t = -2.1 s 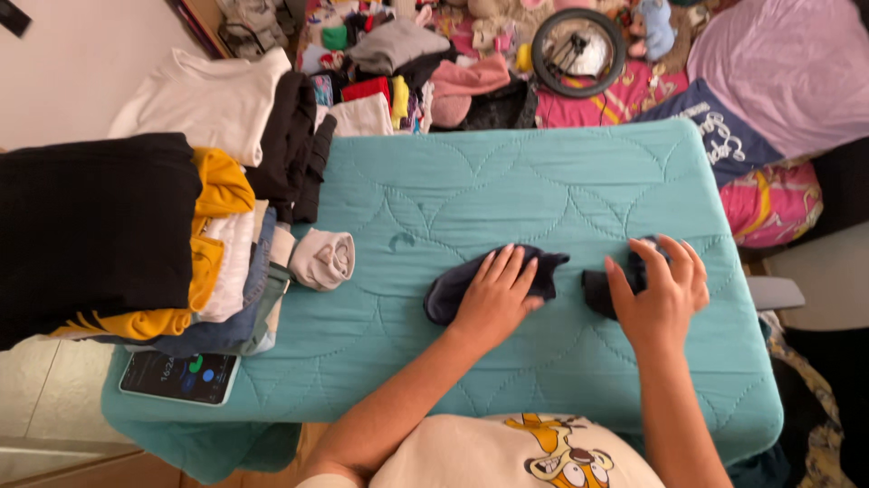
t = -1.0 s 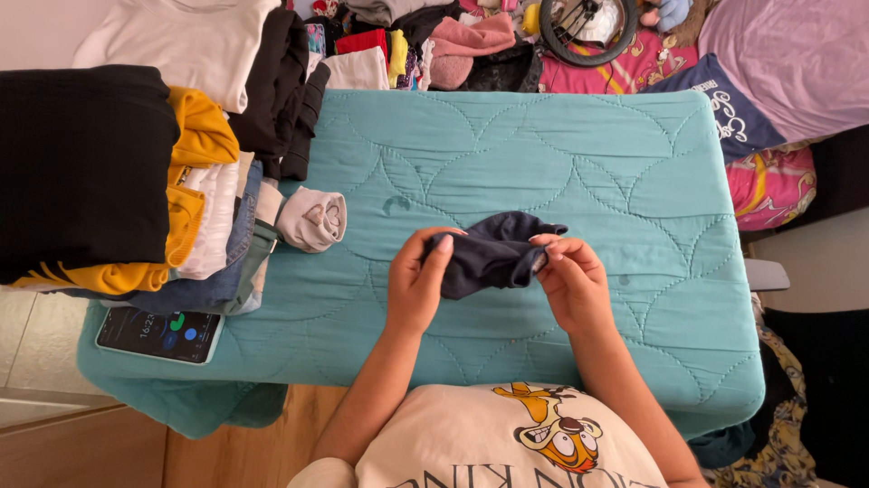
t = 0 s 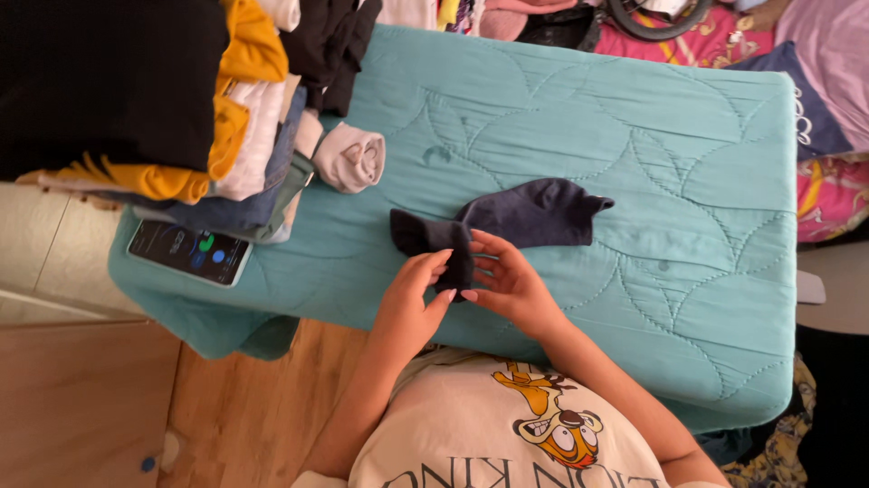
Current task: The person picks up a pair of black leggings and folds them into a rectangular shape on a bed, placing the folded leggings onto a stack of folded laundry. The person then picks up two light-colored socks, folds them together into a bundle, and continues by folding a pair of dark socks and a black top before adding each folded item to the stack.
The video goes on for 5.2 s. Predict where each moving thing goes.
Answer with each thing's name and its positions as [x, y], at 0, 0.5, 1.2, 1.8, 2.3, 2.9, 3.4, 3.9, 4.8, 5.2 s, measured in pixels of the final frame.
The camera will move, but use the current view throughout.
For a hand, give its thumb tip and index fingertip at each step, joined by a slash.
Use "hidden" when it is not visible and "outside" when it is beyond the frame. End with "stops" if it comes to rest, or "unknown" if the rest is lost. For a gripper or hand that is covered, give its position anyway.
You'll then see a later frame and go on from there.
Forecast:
navy ankle sock: [437, 244] [443, 263] [479, 324] [525, 365] [532, 308] [504, 277] [548, 267] [550, 235] [531, 199] [515, 216]
left hand: [451, 293]/[448, 252] [451, 296]/[451, 285] [512, 392]/[496, 377] [540, 312]/[531, 314] [479, 297]/[511, 279] [409, 258]/[411, 255] [475, 284]/[470, 274] [480, 260]/[459, 240] [548, 264]/[559, 219] [454, 248]/[496, 231]
right hand: [465, 298]/[476, 235] [470, 310]/[473, 265] [474, 299]/[469, 278] [579, 362]/[538, 361] [631, 291]/[536, 256] [585, 304]/[576, 286] [623, 261]/[649, 246] [607, 231]/[639, 209] [512, 246]/[527, 192] [506, 260]/[530, 195]

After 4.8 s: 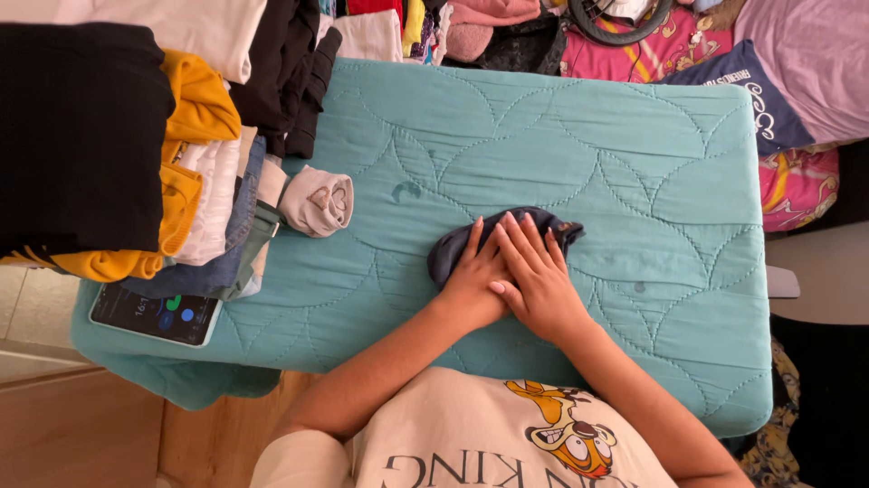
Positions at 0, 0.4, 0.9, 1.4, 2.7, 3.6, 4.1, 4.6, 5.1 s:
navy ankle sock: [505, 233] [491, 252] [508, 296] [527, 277] [535, 262] [549, 247] [526, 267] [522, 313] [506, 301]
left hand: [528, 293]/[535, 248] [433, 286]/[473, 267] [496, 349]/[508, 345] [518, 302]/[511, 265] [540, 264]/[520, 230] [549, 289]/[541, 265] [493, 263]/[491, 262] [531, 276]/[527, 263] [514, 268]/[529, 268]
right hand: [489, 284]/[500, 230] [485, 295]/[504, 229] [535, 302]/[504, 273] [534, 296]/[531, 289] [544, 277]/[558, 265] [555, 270]/[559, 249] [541, 286]/[554, 278] [548, 311]/[533, 299] [551, 297]/[528, 289]

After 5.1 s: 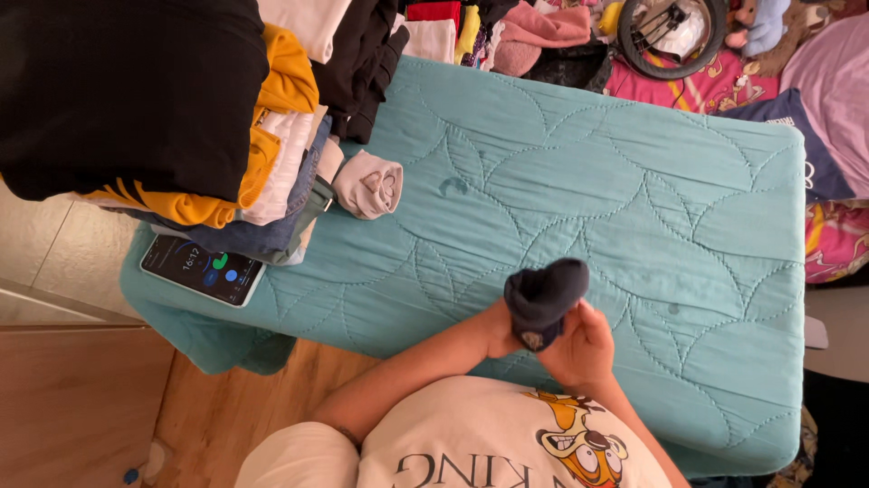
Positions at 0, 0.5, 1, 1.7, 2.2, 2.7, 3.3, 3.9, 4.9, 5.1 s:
navy ankle sock: [543, 301] [579, 271] [569, 286] [377, 257] [350, 247] [321, 237] stops
black thin-strap top: hidden hidden hidden hidden hidden [774, 428] [774, 428] [766, 416] outside [741, 422]
left hand: [553, 271]/[567, 274] [477, 253]/[503, 244] [488, 294]/[484, 251] [380, 248]/[356, 223] [346, 238]/[350, 224] [482, 294]/[500, 310] [685, 378]/[705, 389] [672, 376]/[685, 378] [732, 395]/[735, 374] [694, 348]/[715, 323]
right hand: [586, 305]/[565, 294] [575, 291]/[586, 266] [574, 299]/[575, 284] [523, 309]/[518, 292] [594, 338]/[623, 330] outside outside [755, 446]/[772, 460] outside/[837, 449] outside

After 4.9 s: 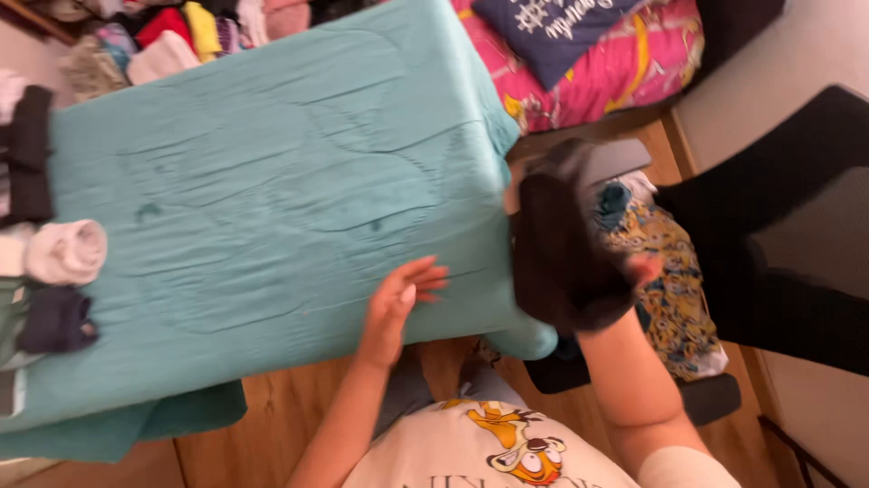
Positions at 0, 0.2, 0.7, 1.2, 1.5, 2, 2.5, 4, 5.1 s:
black thin-strap top: [563, 244] [407, 310] [281, 204] [244, 215] [266, 210] [232, 228] [230, 158] [207, 176] [86, 53]
left hand: [405, 288]/[432, 260] [330, 269]/[380, 228] [172, 207]/[190, 191] [178, 236]/[122, 204] [216, 227]/[197, 217] [66, 226]/[67, 221] [38, 164]/[47, 170] [65, 251]/[51, 267] outside
right hand: [563, 288]/[547, 281] [432, 422]/[435, 395] [395, 225]/[379, 226] [301, 215]/[285, 200] [293, 206]/[288, 184] [342, 194]/[377, 174] [335, 43]/[332, 11] [352, 166]/[361, 155] outside

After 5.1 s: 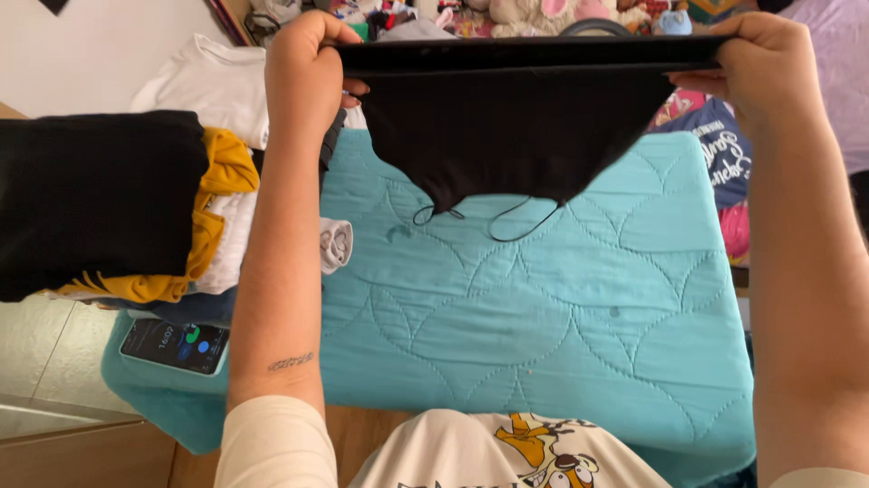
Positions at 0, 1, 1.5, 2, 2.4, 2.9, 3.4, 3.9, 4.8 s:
black thin-strap top: [509, 122] [550, 239] [558, 249] [548, 291] [561, 264] [557, 265] [560, 222] [537, 286] [525, 263]
left hand: [320, 69]/[355, 49] [466, 330]/[496, 317] [467, 310]/[474, 309] [476, 334]/[489, 329] [520, 203]/[517, 202] [512, 239]/[492, 212] [504, 206]/[495, 198] [447, 282]/[461, 287] [422, 270]/[398, 271]
right hand: [719, 62]/[701, 45] [572, 364]/[564, 316] [565, 372]/[544, 350] [616, 380]/[597, 362] [638, 240]/[635, 237] [612, 246]/[636, 235] [650, 222]/[664, 207] [631, 352]/[596, 336] [554, 298]/[559, 273]

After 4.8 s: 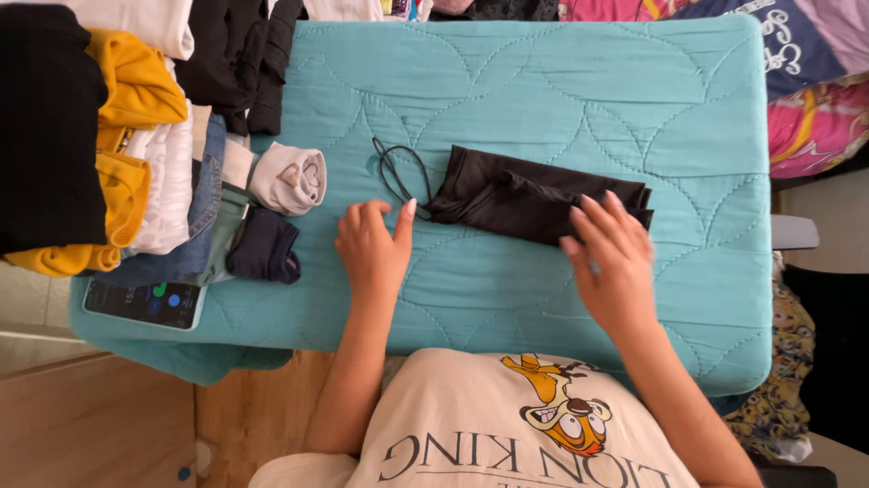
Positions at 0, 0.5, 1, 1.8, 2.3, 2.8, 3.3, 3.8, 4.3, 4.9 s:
black thin-strap top: [536, 198] [549, 207] [546, 198] [550, 201] [591, 201] [595, 201] [596, 211] [592, 208] [509, 155] [146, 211]
left hand: [414, 207]/[386, 209] [471, 172]/[466, 175] [548, 226]/[556, 205] [498, 204]/[443, 159] [635, 213]/[656, 173] [620, 240]/[626, 190] [611, 241]/[652, 217] [606, 246]/[638, 200] [469, 138]/[491, 134] [64, 146]/[110, 120]
right hand: [568, 239]/[577, 210] [494, 262]/[523, 196] [552, 238]/[557, 199] [560, 267]/[565, 212] [577, 262]/[575, 232] [571, 271]/[572, 243] [646, 284]/[651, 256] [644, 262]/[649, 236] [646, 233]/[636, 220] [631, 225]/[622, 214]

